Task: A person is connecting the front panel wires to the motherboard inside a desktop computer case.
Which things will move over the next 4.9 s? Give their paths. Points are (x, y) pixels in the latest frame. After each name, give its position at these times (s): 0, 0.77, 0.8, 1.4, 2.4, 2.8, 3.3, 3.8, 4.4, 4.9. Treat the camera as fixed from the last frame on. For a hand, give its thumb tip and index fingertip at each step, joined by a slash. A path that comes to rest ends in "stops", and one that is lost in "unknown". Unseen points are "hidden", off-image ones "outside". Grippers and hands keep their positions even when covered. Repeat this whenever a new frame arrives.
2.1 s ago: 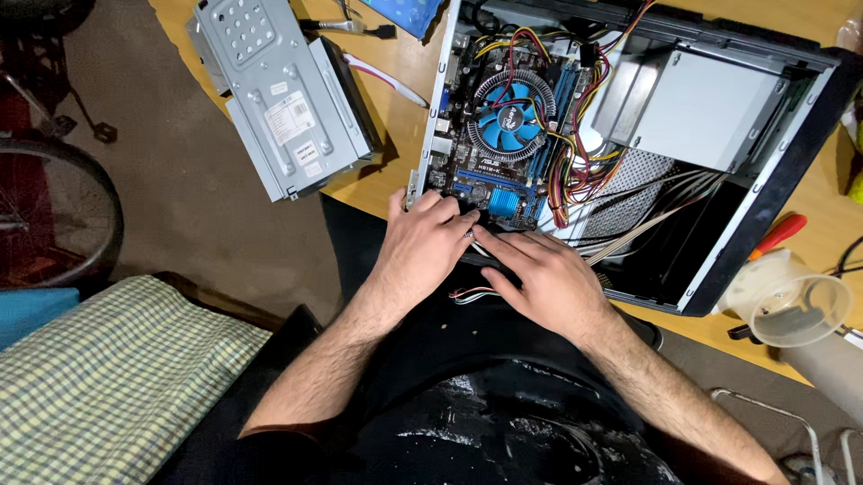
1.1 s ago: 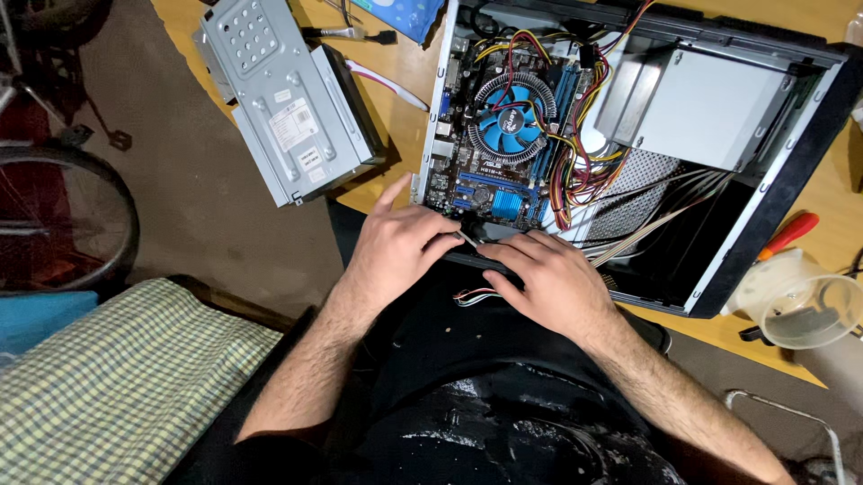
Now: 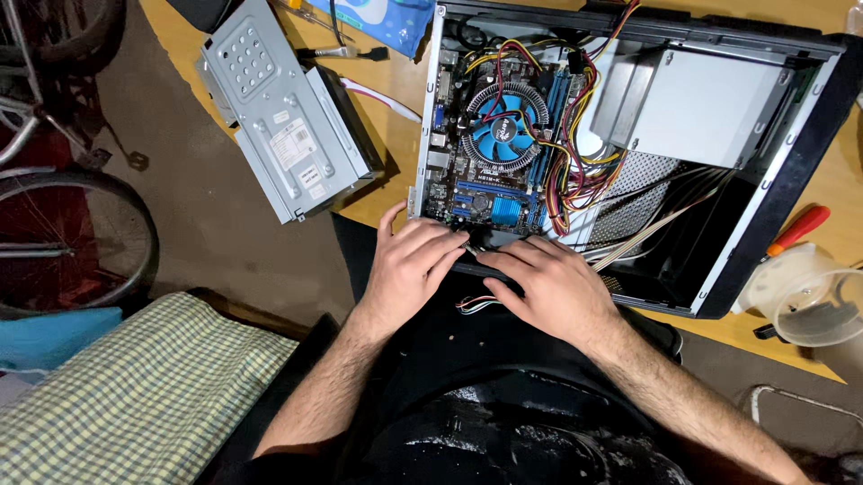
multicolored front panel wire bundle: (479, 303) (479, 303) (479, 303) (479, 303) (498, 294) (504, 280) (505, 343) (530, 350) (571, 319) (572, 312)
gray sheathed cable: (472, 251) (474, 251) (474, 251) (474, 251) (501, 266) stops
left hand: (461, 248)/(467, 238) (459, 249)/(464, 245) (458, 249)/(464, 245) (455, 246)/(460, 245) (473, 291)/(463, 259) (473, 289)/(473, 292) (482, 350)/(489, 336) (516, 381)/(516, 298) (567, 326)/(562, 316) (558, 316)/(560, 322)
right hand: (488, 280)/(483, 260) (489, 279)/(484, 262) (489, 279)/(484, 262) (490, 278)/(487, 264) (534, 301)/(533, 298) (547, 297)/(539, 293) (537, 343)/(526, 325) (557, 351)/(555, 347) (570, 345)/(587, 339) (599, 334)/(597, 340)

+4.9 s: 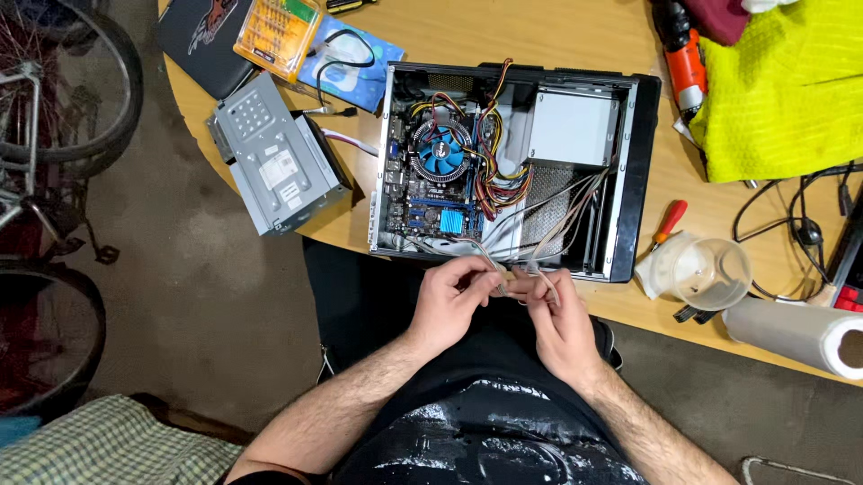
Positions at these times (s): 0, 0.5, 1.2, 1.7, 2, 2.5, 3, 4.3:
multicolored front panel wire bundle: (510, 275) (493, 289) (497, 294) (521, 285) (517, 289) (508, 291) (490, 302) (490, 306)
left hand: (498, 274)/(499, 279) (477, 266)/(488, 274) (492, 289)/(497, 305) (498, 328)/(486, 256) (499, 331)/(479, 267) (492, 312)/(491, 302) (478, 287)/(474, 272) (473, 297)/(472, 291)
right hand: (534, 290)/(533, 296) (505, 301)/(498, 292) (504, 307)/(499, 310) (526, 289)/(517, 282) (520, 296)/(513, 287) (511, 301)/(503, 293) (495, 310)/(489, 309) (496, 313)/(492, 308)

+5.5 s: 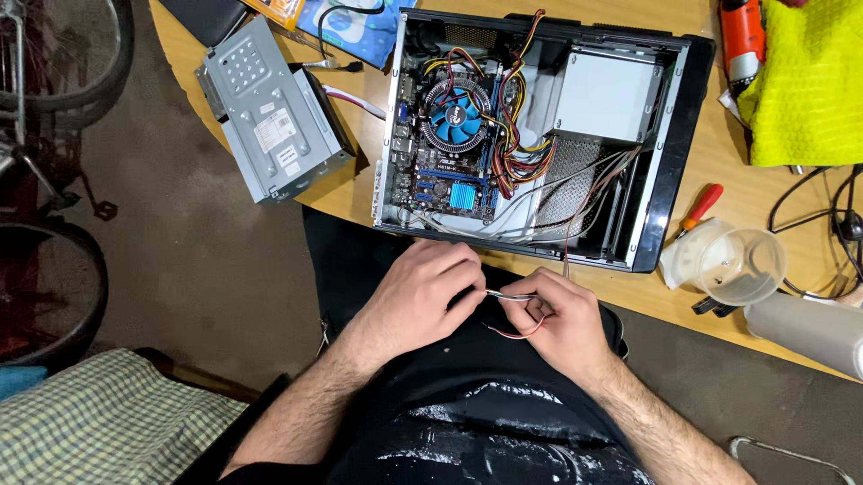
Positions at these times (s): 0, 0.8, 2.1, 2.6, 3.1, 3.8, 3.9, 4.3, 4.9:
multicolored front panel wire bundle: (510, 296) (514, 289) (518, 294) (525, 293) (511, 296) (516, 290) (515, 289) (511, 275) (501, 266)
left hand: (481, 286)/(475, 293) (489, 276)/(477, 289) (488, 280)/(491, 277) (492, 292)/(500, 261) (484, 268)/(491, 257) (510, 285)/(508, 268) (509, 288)/(508, 268) (499, 272)/(501, 256) (476, 260)/(484, 258)
right hand: (508, 295)/(506, 294) (519, 285)/(515, 285) (510, 298)/(513, 301) (532, 288)/(531, 278) (493, 343)/(487, 309) (521, 278)/(516, 272) (517, 277)/(511, 276) (515, 270)/(511, 273) (493, 263)/(493, 266)

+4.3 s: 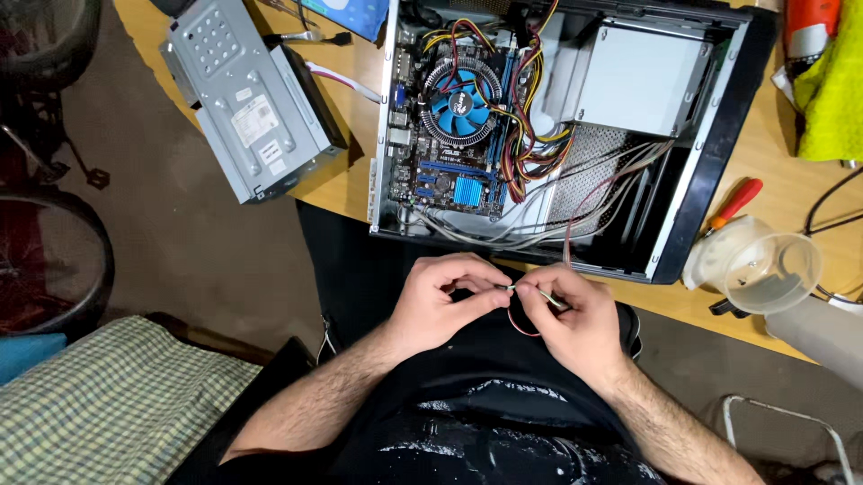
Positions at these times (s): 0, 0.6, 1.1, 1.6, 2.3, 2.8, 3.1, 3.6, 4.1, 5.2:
multicolored front panel wire bundle: (520, 296) (510, 285) (506, 292) (504, 296) (501, 298) (506, 294) (506, 290) (506, 285) (508, 289) (510, 300)
left hand: (507, 296)/(510, 277) (483, 278)/(491, 277) (480, 286)/(483, 284) (476, 285)/(478, 287) (477, 287)/(476, 288) (479, 286)/(479, 285) (484, 286)/(485, 280) (494, 268)/(494, 271) stops
right hand: (524, 286)/(520, 291) (500, 280)/(500, 282) (491, 290)/(492, 292) (489, 289)/(489, 296) (489, 290)/(492, 299) (492, 285)/(493, 296) (504, 279)/(501, 288) (512, 276)/(508, 289) (508, 288)/(499, 274) (509, 279)/(509, 281)

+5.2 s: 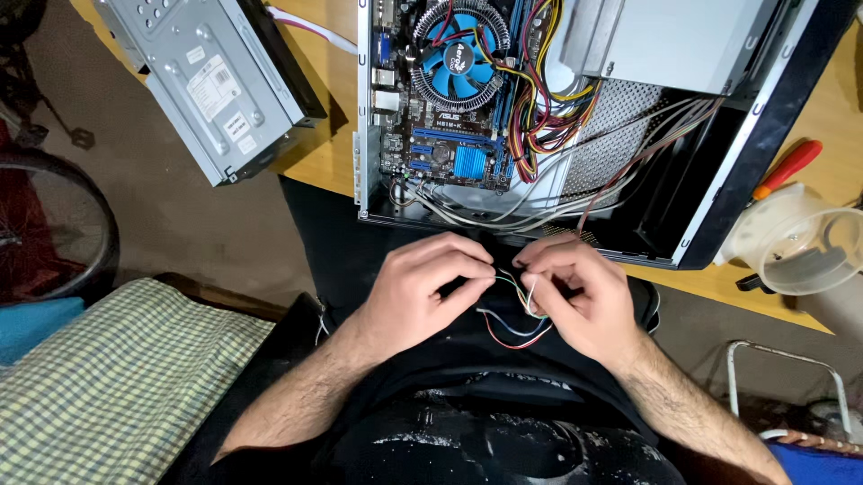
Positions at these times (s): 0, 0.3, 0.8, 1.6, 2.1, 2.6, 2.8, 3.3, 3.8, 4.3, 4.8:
multicolored front panel wire bundle: (518, 304) (517, 305) (515, 311) (514, 314) (513, 291) (504, 254) (500, 253) (507, 266) (517, 277) (520, 287) (522, 290)
left hand: (493, 271)/(500, 277) (491, 277)/(496, 282) (506, 271)/(506, 274) (512, 276)/(505, 289) (506, 245)/(506, 252) (491, 199)/(500, 196) (486, 211)/(490, 204) (506, 227)/(509, 224) (511, 242)/(520, 252) (515, 247)/(524, 255) (518, 256)/(521, 256)
right hand: (517, 278)/(517, 280) (519, 271)/(524, 272) (511, 284)/(507, 283) (512, 292)/(516, 288) (532, 250)/(523, 252) (525, 214)/(523, 224) (523, 215)/(520, 227) (517, 230)/(518, 233) (525, 243)/(532, 254) (523, 252)/(537, 258) (518, 265)/(537, 264)

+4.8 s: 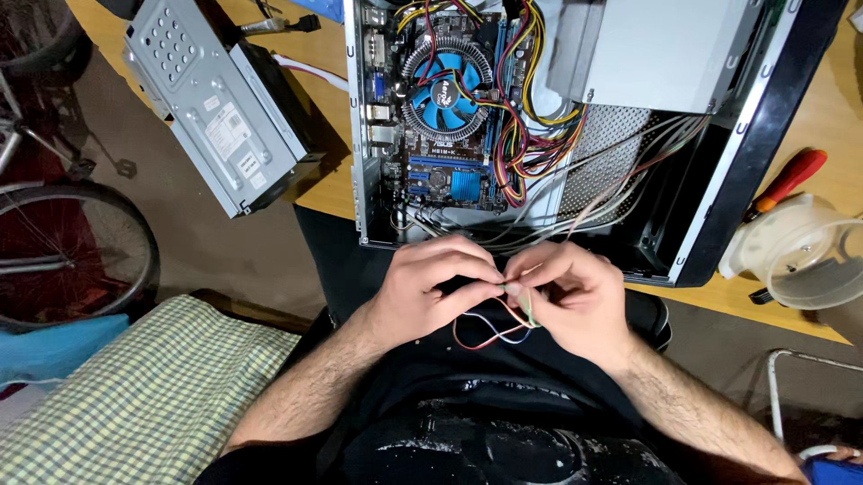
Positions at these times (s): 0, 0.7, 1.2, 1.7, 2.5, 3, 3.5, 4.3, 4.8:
multicolored front panel wire bundle: (507, 314) (501, 309) (505, 321) (494, 274) (481, 253) stops
left hand: (501, 282)/(502, 282) (491, 275)/(500, 271) (490, 279)/(502, 281) (486, 219)/(477, 233) (485, 204)/(479, 199) (487, 206)/(489, 192) (489, 208)/(487, 194) (487, 212)/(487, 201) (481, 213)/(476, 203)
right hand: (506, 289)/(523, 287) (509, 289)/(519, 283) (509, 305)/(517, 299) (516, 264)/(518, 255) (487, 312)/(488, 269) (489, 312)/(489, 268) stops

